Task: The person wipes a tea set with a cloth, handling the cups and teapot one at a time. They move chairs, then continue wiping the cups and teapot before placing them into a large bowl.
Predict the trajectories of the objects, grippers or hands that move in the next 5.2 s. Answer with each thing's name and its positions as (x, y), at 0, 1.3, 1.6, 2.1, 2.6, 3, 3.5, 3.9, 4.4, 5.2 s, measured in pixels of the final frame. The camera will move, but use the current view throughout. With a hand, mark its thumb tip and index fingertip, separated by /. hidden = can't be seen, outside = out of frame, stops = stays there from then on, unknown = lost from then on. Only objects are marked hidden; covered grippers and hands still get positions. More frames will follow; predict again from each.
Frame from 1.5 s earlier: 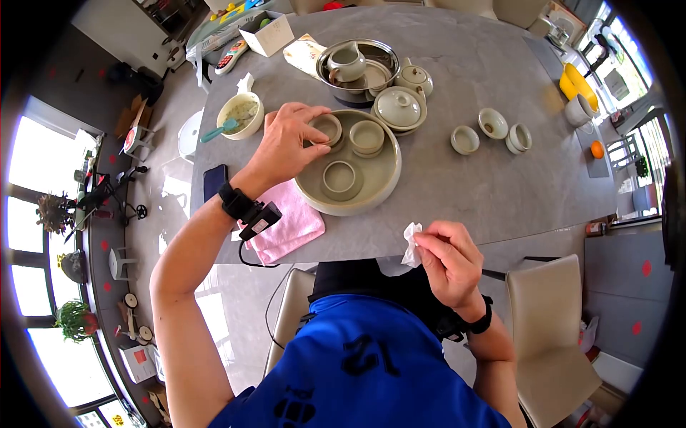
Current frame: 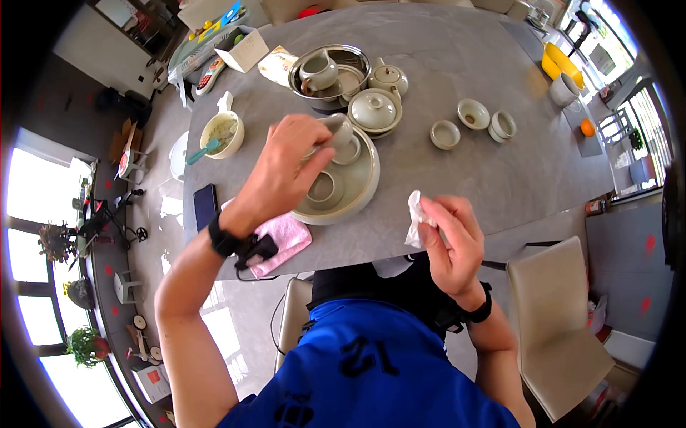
crumpled white tissue: (417, 219) (379, 276) (399, 259) (393, 227) (379, 244) (387, 241) (365, 170) (340, 166) hidden hidden
small celadon teacup: (336, 132) (375, 230) (375, 235) (376, 255) (291, 143) (298, 142) stops
small celadon teacup: (346, 151) (346, 151) (346, 151) (346, 151) (346, 151) (346, 151) (346, 151) (334, 149) (333, 151) (344, 228)
left hand: (330, 157)/(328, 143) (347, 204)/(405, 200) (366, 238)/(406, 204) (368, 240)/(379, 186) (287, 136)/(288, 124) (295, 134)/(295, 124) (297, 131)/(292, 122) (268, 136)/(262, 116) (290, 181)/(295, 156) (352, 256)/(353, 201)
right hand: (423, 223)/(423, 203) (385, 260)/(382, 255) (398, 256)/(400, 239) (395, 230)/(383, 226) (382, 244)/(373, 238) (389, 241)/(381, 234) (376, 170)/(368, 160) (346, 162)/(351, 159) (339, 175)/(347, 171) (362, 245)/(358, 234)

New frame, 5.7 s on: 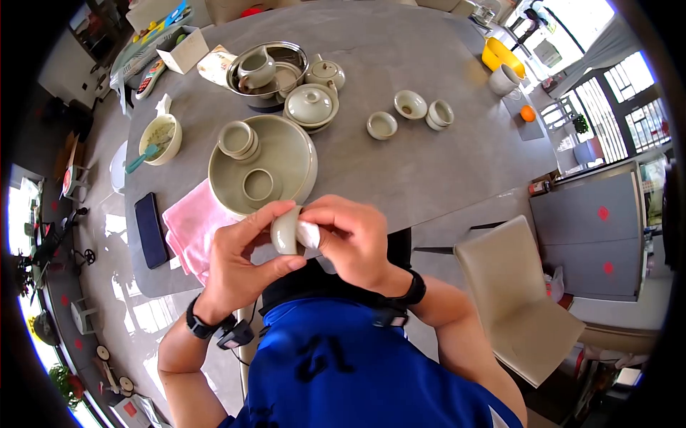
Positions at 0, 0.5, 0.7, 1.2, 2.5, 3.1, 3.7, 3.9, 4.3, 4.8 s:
crumpled white tissue: (309, 233) (328, 248) (356, 201) (337, 213) hidden hidden hidden hidden hidden hidden
small celadon teacup: (286, 231) (302, 237) (295, 235) (272, 229) (271, 149) stops
celadon tea strainer: (409, 104) (409, 104) (409, 104) (409, 104) (409, 104) (409, 104) (405, 102) (404, 97) (275, 146) (238, 180)
left hand: (302, 263)/(291, 205) (313, 269)/(308, 216) (304, 268)/(289, 207) (256, 235)/(276, 202) (232, 239)/(230, 213) (269, 218)/(262, 210) (270, 219)/(251, 202) (266, 220)/(247, 206) (256, 226)/(236, 207) (222, 237)/(209, 215)
right hand: (307, 228)/(301, 220) (319, 242)/(307, 237) (362, 207)/(353, 190) (324, 185)/(319, 187) (285, 136)/(289, 138) (293, 126)/(299, 129) (418, 115)/(418, 118) (410, 110)/(415, 113) (312, 164)/(306, 155) (270, 187)/(267, 183)

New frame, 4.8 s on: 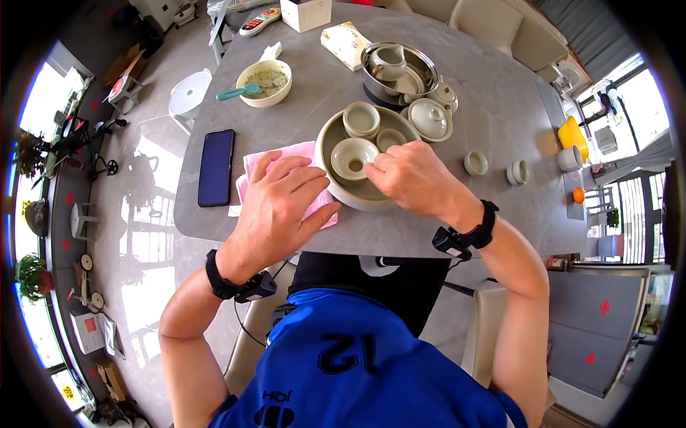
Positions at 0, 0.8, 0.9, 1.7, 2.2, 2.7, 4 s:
crumpled white tissue: hidden (481, 196) (482, 195) (490, 189) (496, 184) (518, 194) hidden
small celadon teacup: (475, 163) (476, 161) (477, 160) (396, 139) stops
small celadon teacup: (520, 171) (520, 171) (520, 171) hidden hidden (520, 168) (392, 172)
left hand: (331, 208)/(326, 181) (369, 218)/(372, 193) (368, 219)/(369, 193) (361, 219)/(363, 195) (359, 221)/(367, 200) stops
right hand: (385, 179)/(384, 174) (478, 178)/(481, 174) (478, 174)/(480, 173) (406, 157)/(412, 156) (492, 163)/(496, 160) (519, 174)/(521, 172) (399, 183)/(409, 186)

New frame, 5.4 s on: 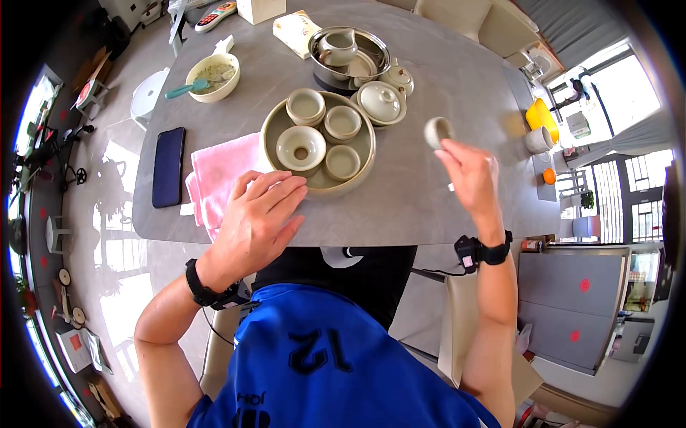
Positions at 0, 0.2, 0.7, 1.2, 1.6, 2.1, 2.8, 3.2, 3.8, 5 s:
crumpled white tissue: (451, 187) (440, 188) (413, 190) (385, 193) (377, 185) (351, 158) (335, 157) (333, 161) (362, 221) (371, 224)
small celadon teacup: (305, 106) (305, 106) (305, 106) (305, 106) (304, 103) (277, 87) (261, 79) (251, 76) stops
celadon tea strainer: (300, 149) (300, 149) (300, 149) (300, 149) (300, 147) (274, 126) (263, 115) (255, 111) stops
small celadon teacup: (342, 122) (342, 122) (342, 122) (342, 122) (341, 120) (313, 98) (299, 85) (287, 80) stops
small celadon teacup: (437, 133) (367, 145) (345, 156) (346, 157) (345, 154) (318, 128) (306, 112) (295, 106) stops
round celadon tea tray: (318, 143) (318, 143) (318, 143) (318, 146) (317, 145) (291, 123) (279, 110) (275, 104) stops
cream food bowl with teal spoon: (212, 77) (212, 77) (212, 77) (212, 77) (212, 77) (212, 77) (212, 77) (212, 77) (215, 63) (214, 51)
left hand: (296, 220)/(303, 190) (295, 221)/(302, 190) (294, 222)/(301, 191) (261, 172)/(259, 144) (271, 164)/(270, 137) (249, 139)/(254, 121) (212, 177)/(212, 155) (190, 108)/(203, 111) (201, 76)/(209, 76) (244, 251)/(242, 202)
right hand: (442, 154)/(444, 151) (379, 166)/(386, 165) (355, 172)/(366, 174) (367, 154)/(359, 157) (360, 157)/(354, 159) (332, 130)/(331, 138) (316, 124)/(315, 140) (318, 128)/(311, 137) (342, 192)/(333, 191) (368, 214)/(371, 203)

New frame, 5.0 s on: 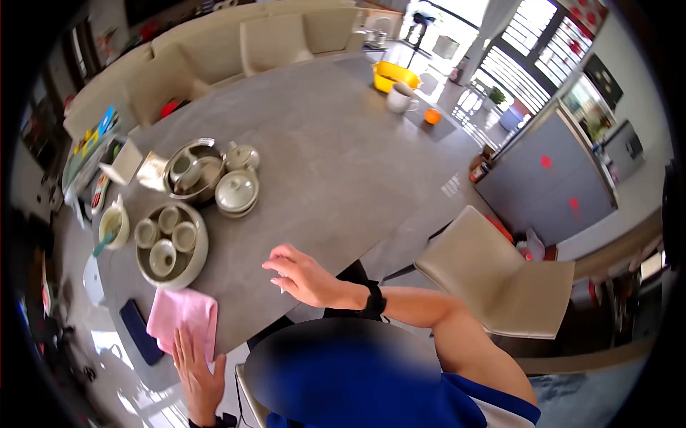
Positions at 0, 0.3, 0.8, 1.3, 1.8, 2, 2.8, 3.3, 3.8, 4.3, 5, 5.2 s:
crumpled white tissue: (282, 288) (326, 236) (367, 192) (396, 208) (344, 188) (298, 162) (210, 160) (181, 163) (251, 127) (264, 177) (246, 167) (230, 164)
round celadon tea tray: (171, 245) (171, 245) (171, 245) (171, 245) (171, 245) (171, 245) (170, 248) (159, 245) stops
stainless steel bowl: (195, 170) (195, 170) (195, 170) (195, 170) (195, 170) (195, 170) (180, 176) (153, 181) stops
small celadon teapot: (242, 158) (242, 158) (242, 158) (242, 158) (242, 158) (242, 158) (242, 158) (242, 158) (242, 158) (240, 165) (219, 157) (202, 159)
left hand: (220, 362)/(193, 330) (239, 356)/(201, 326) (238, 360)/(203, 323) (245, 333)/(215, 308) (209, 243)/(221, 253) (197, 239)/(214, 254) (191, 275)/(200, 273) (182, 267)/(190, 265) (202, 242)/(217, 262) (249, 202)/(205, 181) (238, 202)/(207, 174) (243, 199)/(210, 167)
right hand: (275, 283)/(271, 273) (329, 234)/(328, 221) (370, 188)/(370, 187) (393, 202)/(386, 207) (321, 179)/(318, 187) (273, 154)/(270, 157) (200, 156)/(204, 158) (173, 161)/(178, 163) (229, 124)/(239, 131) (245, 171)/(248, 179) (229, 162)/(234, 172) (212, 162)/(219, 170)

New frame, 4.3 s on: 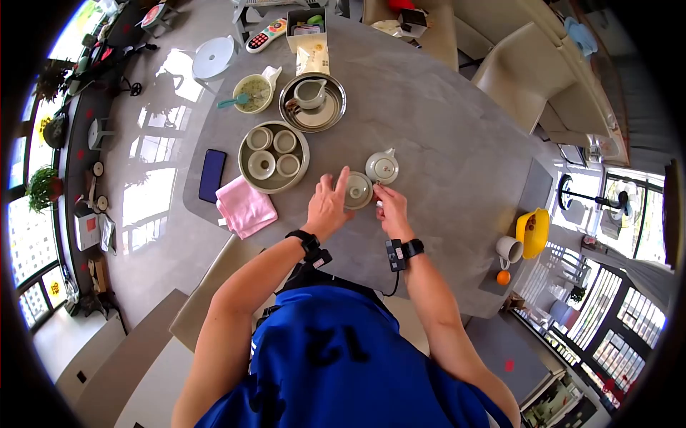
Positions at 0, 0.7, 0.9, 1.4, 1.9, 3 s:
crumpled white tissue: (379, 203) (380, 183) (375, 166) (374, 159) (395, 212) (368, 170)
small celadon teapot: (382, 168) (378, 146) (366, 131) (357, 120) stops
lidded celadon gaiwan: (356, 190) (353, 184) (356, 185) (355, 180) (343, 160) (330, 148)
left hand: (350, 216)/(345, 169) (348, 202)/(352, 163) (352, 204)/(359, 164) (353, 199)/(367, 171) (344, 177)/(355, 146) (338, 162)/(354, 145)
right hand: (376, 186)/(373, 187) (376, 165)/(371, 171) (368, 149)/(366, 157) (367, 141)/(365, 145) (393, 195)/(389, 197) (367, 174)/(366, 167)

